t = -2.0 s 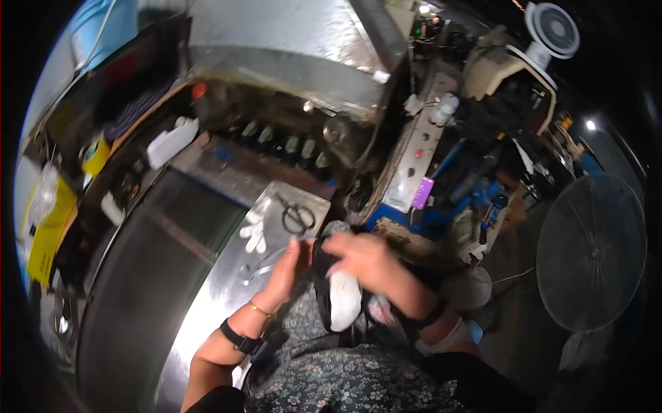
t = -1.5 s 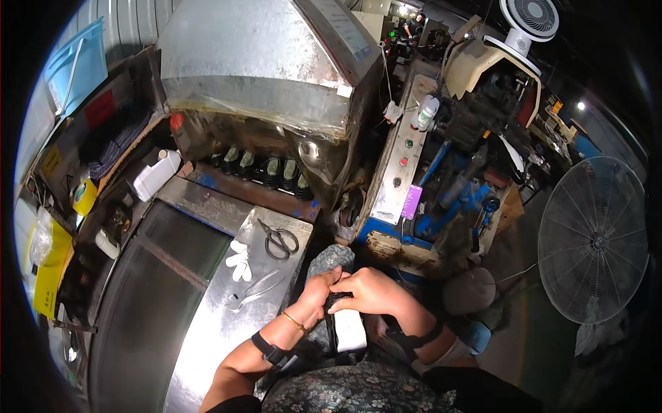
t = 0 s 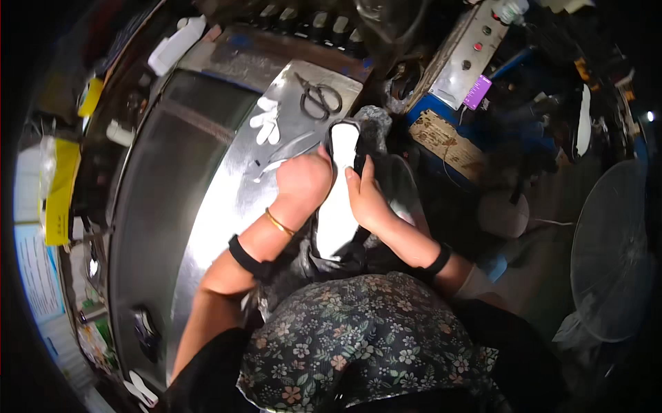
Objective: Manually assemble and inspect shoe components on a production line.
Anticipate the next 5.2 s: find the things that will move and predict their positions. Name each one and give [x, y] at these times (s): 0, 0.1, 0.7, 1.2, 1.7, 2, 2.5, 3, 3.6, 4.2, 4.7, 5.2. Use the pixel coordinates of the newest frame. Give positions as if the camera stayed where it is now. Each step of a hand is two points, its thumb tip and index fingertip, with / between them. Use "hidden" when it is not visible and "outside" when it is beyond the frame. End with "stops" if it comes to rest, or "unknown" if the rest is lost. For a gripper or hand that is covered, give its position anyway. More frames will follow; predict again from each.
black shoe on green last: [339, 194] [332, 196] [292, 164] [236, 180] [251, 169] [251, 169] [256, 160] [322, 131] [592, 111] [587, 104] [592, 106] [585, 107]
black shoe on green last: [579, 122] [579, 122] [579, 122] [584, 107] [352, 144] [349, 244] [297, 40] stops
left hand: [327, 155]/[314, 174] [324, 162]/[309, 173] [282, 201]/[273, 185] [268, 240]/[242, 207] [307, 110]/[335, 99] [324, 252]/[320, 208] [270, 172]/[232, 147] [283, 152]/[278, 124] [325, 215]/[328, 205] [337, 220]/[340, 211] [351, 214]/[352, 205] [341, 213]/[343, 205]
right hand: [346, 174]/[365, 159] [339, 176]/[360, 159] [373, 128]/[364, 122] [567, 119]/[586, 106] [397, 203]/[423, 118] [358, 243]/[339, 214] [297, 40]/[315, 33] [334, 166]/[337, 115] [583, 137]/[599, 115] [580, 132]/[592, 111] [584, 137]/[597, 116] [562, 124]/[583, 110]

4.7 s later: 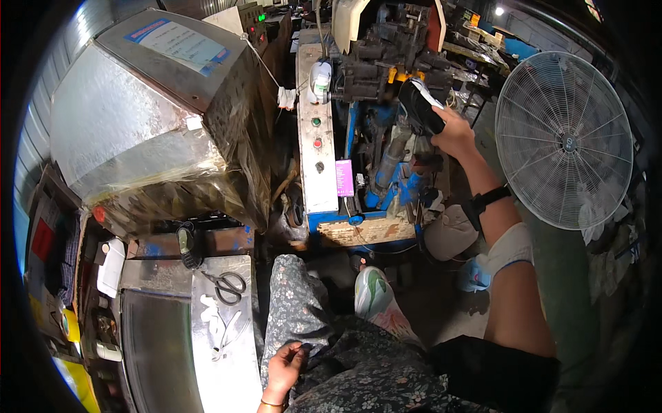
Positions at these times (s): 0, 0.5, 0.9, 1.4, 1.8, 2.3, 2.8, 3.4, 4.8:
black shoe on green last: [422, 107] [416, 117] [410, 107] [407, 92] [409, 89] [411, 94] [409, 86] [407, 84] [271, 370]
right hand: [437, 139]/[435, 107] [411, 151]/[420, 118] [406, 137]/[412, 108] [404, 117]/[410, 91] [405, 114]/[411, 88] [407, 114]/[412, 87] [412, 103]/[414, 78] [411, 101]/[413, 76] [310, 341]/[289, 354]

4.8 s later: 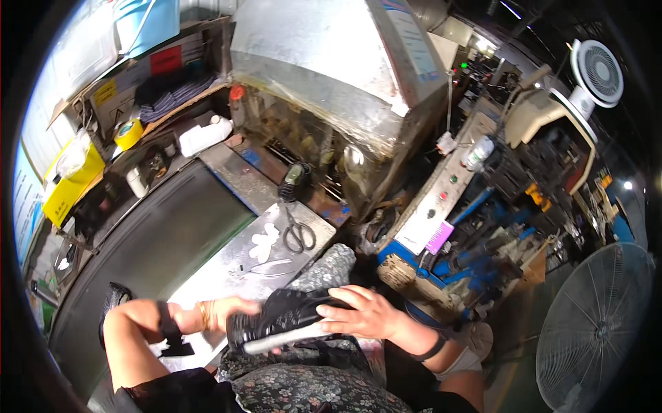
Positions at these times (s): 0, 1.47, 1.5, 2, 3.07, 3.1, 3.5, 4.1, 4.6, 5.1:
black shoe on green last: [290, 320] [286, 167] stops
black shoe on green last: [115, 305] [115, 305] [115, 305] [123, 285] [318, 322] [315, 321] [312, 328] [310, 317] [299, 315] [301, 351]
left hand: [258, 294]/[292, 322] [180, 255]/[172, 232] [159, 267]/[147, 247] [132, 312]/[119, 305] [337, 281]/[338, 268] [336, 286]/[338, 270] [319, 292]/[316, 275] [303, 275]/[313, 274] [300, 323]/[288, 295] [294, 358]/[295, 338]
right hand: [341, 325]/[322, 320] [318, 313]/[314, 301] [318, 312]/[314, 300] [310, 307]/[305, 295] [330, 299]/[343, 275] [330, 302]/[342, 282] [342, 302]/[326, 308] [317, 309]/[324, 303] [313, 300]/[324, 296] [297, 241]/[298, 236]

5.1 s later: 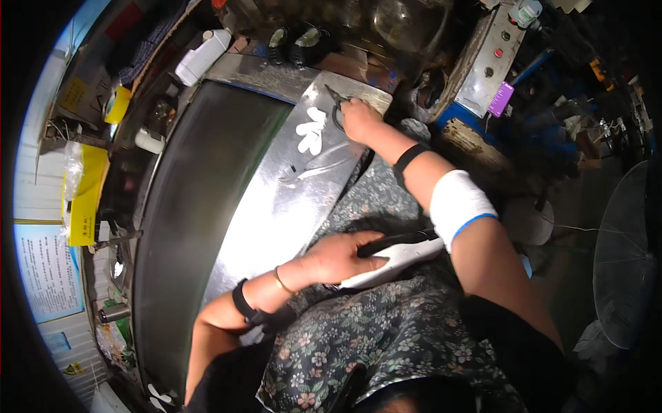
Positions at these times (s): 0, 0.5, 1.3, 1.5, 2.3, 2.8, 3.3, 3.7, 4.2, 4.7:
black shoe on green last: [391, 258] [388, 249] [405, 257] [402, 255] [399, 252] [395, 260] [392, 257] [265, 210] [452, 141] [609, 117]
metal lasting pliers: [313, 167] [311, 175] [445, 250] [436, 260] [420, 256] [451, 252] [408, 238] [332, 149] [314, 164] [314, 164]
left hand: [380, 265]/[375, 237] [377, 247]/[362, 238] [388, 243]/[371, 244] [388, 239]/[372, 244] [406, 246]/[406, 238] [411, 257]/[403, 230] [366, 280]/[383, 233] [277, 276]/[242, 210] [384, 282]/[411, 247] [364, 264]/[366, 246]
right hand: [348, 120]/[347, 114] [325, 180]/[328, 167] [441, 284]/[443, 287] [444, 285]/[442, 282] [422, 275]/[425, 265] [444, 288]/[447, 283] [417, 259]/[431, 255] [340, 161]/[348, 149] [469, 211]/[477, 139] [600, 134]/[614, 118]

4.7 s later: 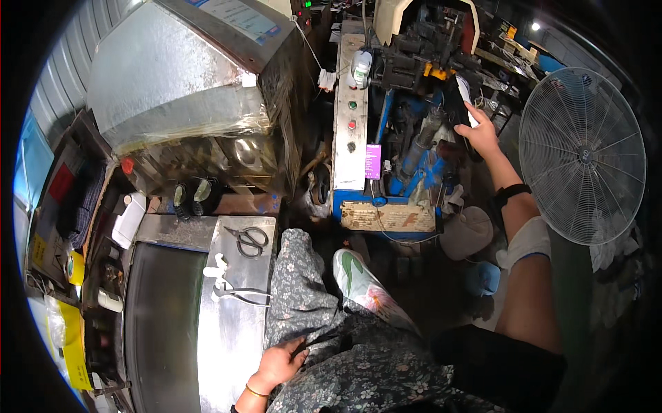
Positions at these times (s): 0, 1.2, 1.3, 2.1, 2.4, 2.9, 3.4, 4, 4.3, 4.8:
black shoe on green last: [460, 106] [451, 94] [450, 90] hidden hidden hidden hidden [441, 87] [444, 97] [352, 191]
left hand: [307, 355]/[303, 342] outside/[439, 402] outside/[418, 379] [278, 339]/[268, 320] [262, 357]/[251, 344] [264, 349]/[251, 337] [269, 346]/[251, 334] [258, 349]/[251, 341] [287, 330]/[281, 319] [315, 244]/[323, 226]
right hand: [458, 128]/[464, 102] [439, 112]/[442, 88] [438, 105]/[441, 84] [320, 267]/[314, 264] [290, 301]/[283, 301] [298, 291]/[294, 290] [302, 288]/[296, 286] [424, 107]/[428, 88] [446, 117]/[455, 92] [368, 251]/[390, 200]

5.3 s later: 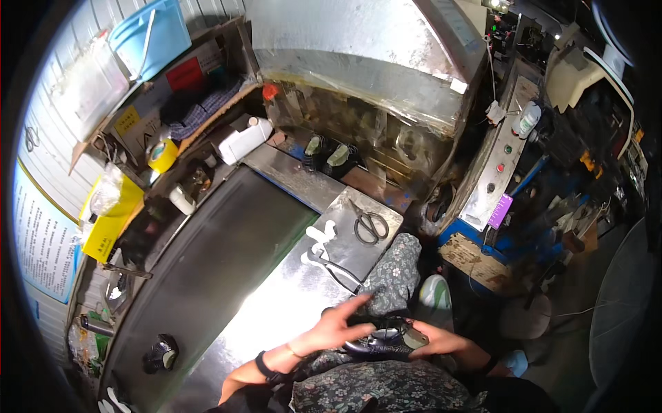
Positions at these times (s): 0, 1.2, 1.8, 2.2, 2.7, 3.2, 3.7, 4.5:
black shoe on green last: [381, 338] [365, 167] stops
black shoe on green last: [160, 354] [160, 354] [162, 328] [187, 324] [404, 339] [420, 327] [412, 321] [395, 310]
left hand: [368, 330]/[365, 301] [210, 324]/[200, 317] [168, 347]/[156, 350] [195, 331]/[198, 333] [381, 277]/[404, 280] [427, 271]/[439, 281] [415, 291]/[415, 271] [397, 289]/[394, 268]
right hand: [409, 356]/[395, 325] [348, 328]/[343, 326] [341, 327]/[335, 324] [346, 322]/[338, 320] [415, 347]/[434, 308] [417, 324]/[426, 299] [414, 311]/[422, 292] [403, 302]/[410, 298]

